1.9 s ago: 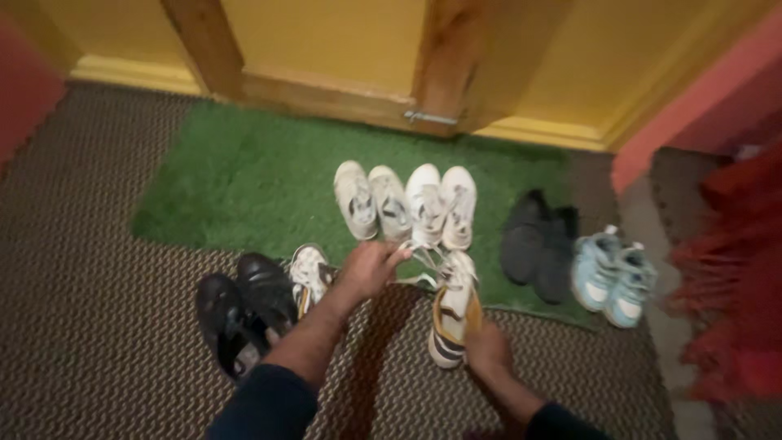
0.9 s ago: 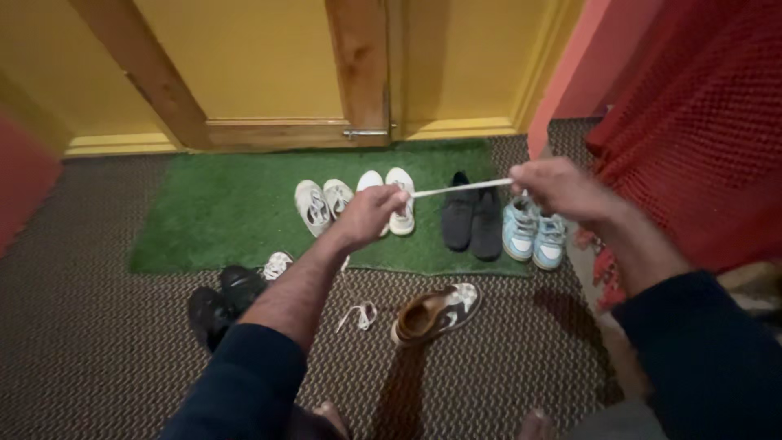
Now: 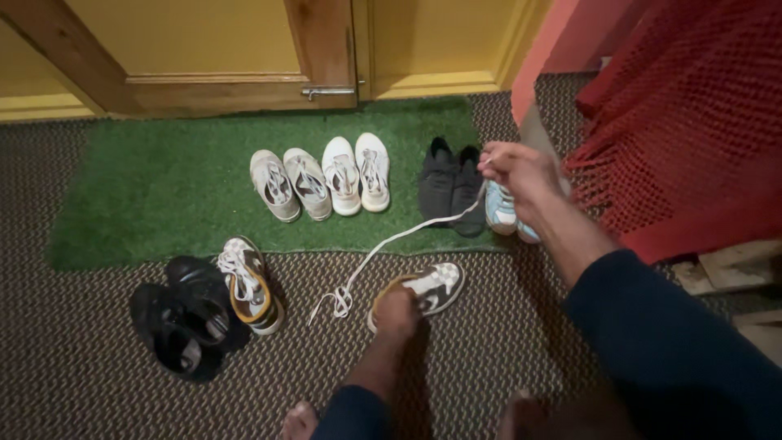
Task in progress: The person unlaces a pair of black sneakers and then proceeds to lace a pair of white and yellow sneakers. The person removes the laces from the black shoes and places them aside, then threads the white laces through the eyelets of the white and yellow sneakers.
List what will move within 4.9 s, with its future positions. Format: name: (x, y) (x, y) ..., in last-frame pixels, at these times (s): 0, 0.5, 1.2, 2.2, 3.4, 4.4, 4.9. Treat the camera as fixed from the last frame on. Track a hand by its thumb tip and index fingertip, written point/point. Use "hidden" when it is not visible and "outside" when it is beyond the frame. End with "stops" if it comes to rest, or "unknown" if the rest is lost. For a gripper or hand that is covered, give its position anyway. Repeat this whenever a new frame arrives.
white checkered sneaker with yellow collar: (418, 295) (344, 240) (326, 272) (326, 277) (326, 279) (330, 276) (332, 276)
white shoelace: (381, 246) (423, 200) (387, 286) (407, 277) (396, 280) (379, 280) (378, 285)
left hand: (421, 303)/(413, 287) (364, 246)/(360, 242) (332, 293)/(330, 280) (353, 281)/(351, 277) (352, 294)/(355, 286) (346, 269)/(340, 263) (332, 258)/(336, 258)
right hand: (493, 156)/(487, 150) (533, 90)/(534, 93) (378, 261)/(378, 264) (368, 279)/(368, 282) (366, 282)/(369, 286) (363, 240)/(361, 238) (358, 262)/(356, 263)

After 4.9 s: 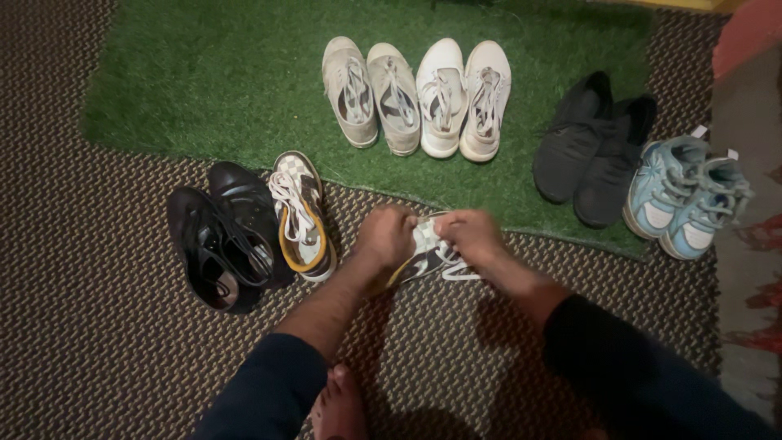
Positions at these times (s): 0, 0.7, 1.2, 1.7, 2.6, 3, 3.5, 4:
left hand: (410, 220)/(415, 219) (412, 219)/(416, 220) (413, 222)/(415, 220) (414, 224)/(414, 223) (403, 222)/(408, 219) (412, 231)/(413, 227) (409, 236)/(408, 229) (411, 229)/(408, 225)
right hand: (439, 229)/(436, 229) (448, 200)/(445, 200) (448, 215)/(446, 214) (429, 214)/(434, 216) (438, 210)/(434, 204) (428, 212)/(426, 206) (422, 226)/(421, 222) (431, 220)/(432, 219)

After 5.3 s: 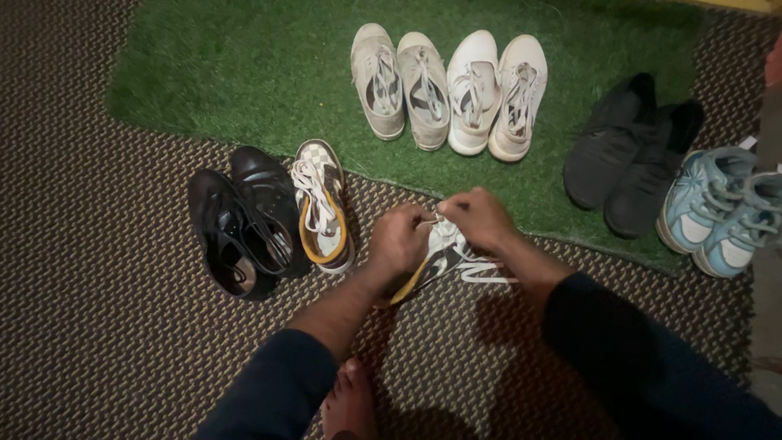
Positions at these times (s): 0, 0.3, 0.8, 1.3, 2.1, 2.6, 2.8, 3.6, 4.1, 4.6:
white checkered sneaker with yellow collar: (424, 255) (423, 261) (416, 247) (403, 221) (421, 255) (430, 266) (427, 269) (440, 293) stops
white shoelace: (478, 265) (480, 266) (458, 253) (441, 167) (481, 197) (489, 203) (482, 209) (473, 221) (457, 245) (466, 219)
left hand: (426, 225)/(428, 219) (433, 232)/(432, 228) (421, 234)/(419, 220) (388, 193)/(393, 188) (410, 221)/(413, 217) (424, 242)/(422, 220) (430, 241)/(427, 221) (422, 267)/(418, 252) (419, 209)/(422, 197) (479, 128)/(492, 114)
right hand: (446, 207)/(450, 207) (442, 221)/(443, 221) (507, 126)/(494, 130) (627, 87)/(629, 82) (626, 136)/(637, 127) (659, 94)/(681, 61) (520, 181)/(532, 164) (471, 279)/(474, 273) (496, 218)/(499, 222) (531, 70)/(526, 63)

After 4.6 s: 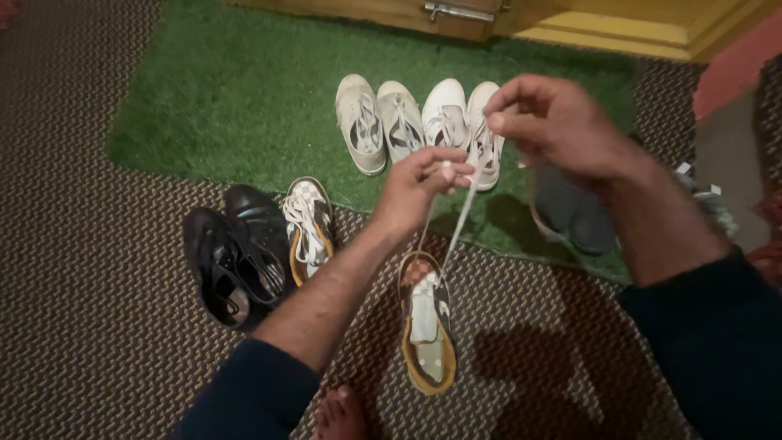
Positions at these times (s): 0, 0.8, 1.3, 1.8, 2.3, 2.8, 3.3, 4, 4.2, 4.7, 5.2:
white checkered sneaker with yellow collar: (426, 321) (426, 321) (426, 321) (436, 320) (452, 336) stops
white shoelace: (445, 251) (469, 368) (473, 284) (458, 283) (434, 275) (449, 262) (498, 326) (472, 299) (472, 299) (473, 258) (473, 275)
left hand: (453, 169)/(464, 156) (455, 185)/(471, 156) (407, 271)/(429, 238) (394, 285)/(393, 282) (331, 209)/(328, 205) (392, 157)/(414, 156) (485, 198)/(498, 176) (465, 214)/(475, 200) (462, 224)/(472, 205) (467, 268)/(473, 252) (460, 272)/(467, 271)
right hand: (491, 122)/(487, 115) (529, 186)/(523, 181) (551, 195)/(589, 159) (453, 314)/(462, 319) (476, 272)/(482, 278) (500, 187)/(501, 189) (768, 123)/(726, 118) (516, 275)/(510, 268) (496, 302)/(496, 288) (476, 274)/(474, 272) (476, 277)/(479, 267)

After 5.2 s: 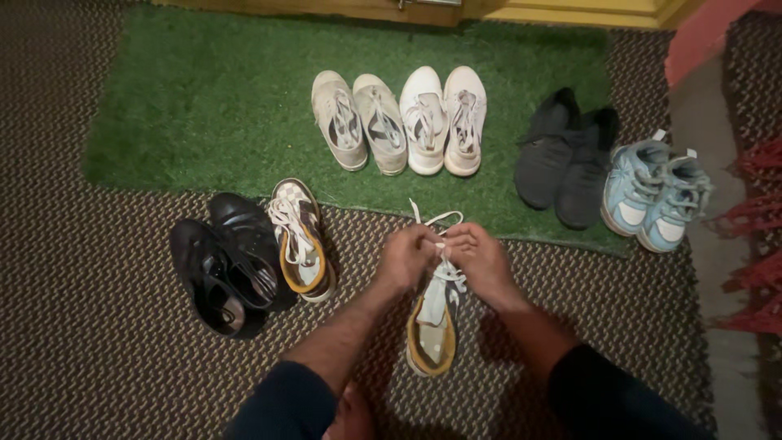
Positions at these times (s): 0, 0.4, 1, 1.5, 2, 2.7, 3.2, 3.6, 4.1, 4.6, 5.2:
white shoelace: (441, 247) (442, 250) (446, 251) (446, 248) (444, 246) (473, 234) (449, 229) (426, 229) (452, 246) (447, 241) (599, 357)
left hand: (430, 246)/(437, 245) (441, 252)/(441, 247) (440, 255)/(440, 253) (443, 249)/(444, 248) (439, 239)/(443, 243) (474, 236)/(471, 227) (405, 202)/(415, 210) (402, 141)/(431, 146) (414, 206)/(414, 179) (381, 174)/(374, 171) (521, 116)/outside
right hand: (445, 249)/(448, 239) (449, 255)/(449, 257) (454, 252)/(454, 256) (455, 245)/(449, 244) (464, 238)/(460, 254) (510, 210)/(498, 214) (524, 195)/(509, 200) (478, 198)/(490, 188) (509, 137)/(496, 141) (560, 63)/(534, 87) (625, 108)/(592, 121)

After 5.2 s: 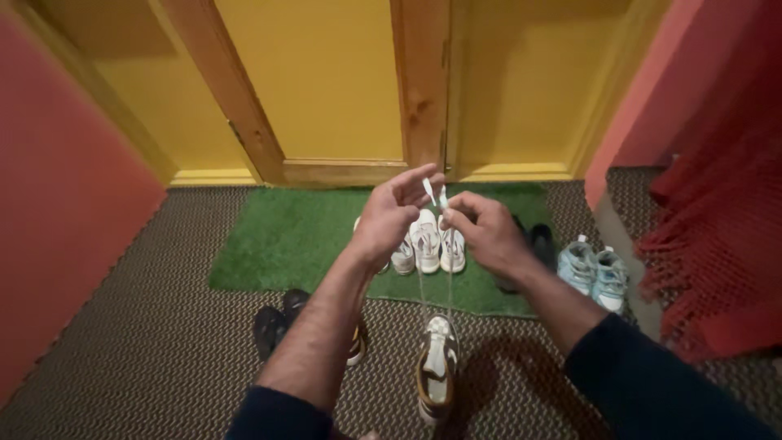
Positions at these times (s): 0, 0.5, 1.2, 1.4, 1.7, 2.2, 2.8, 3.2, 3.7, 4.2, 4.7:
white checkered sneaker with yellow collar: (436, 369) (436, 369) (436, 369) (436, 369) (436, 369) (441, 403) (411, 394) (410, 392) (410, 393) (422, 364) (424, 362)
white shoelace: (437, 271) (447, 287) (449, 296) (454, 300) (455, 297) (441, 350) (428, 361) (425, 361) (426, 363) (436, 360) (438, 357)
left hand: (417, 216)/(433, 168) (443, 187)/(450, 186) (459, 177)/(473, 167) (469, 177)/(484, 171) (450, 192)/(461, 191) (432, 393)/(411, 377) (414, 379)/(420, 367) (415, 378)/(419, 370) (419, 374)/(419, 370) (431, 350)/(431, 344) (430, 358)/(428, 355)
right hand: (446, 213)/(443, 219) (475, 212)/(471, 212) (473, 179)/(472, 177) (478, 182)/(478, 180) (487, 192)/(484, 197) (455, 287)/(455, 283) (441, 350)/(438, 348) (436, 369)/(436, 367) (435, 371)/(436, 369) (443, 356)/(445, 363) (447, 360)/(446, 364)

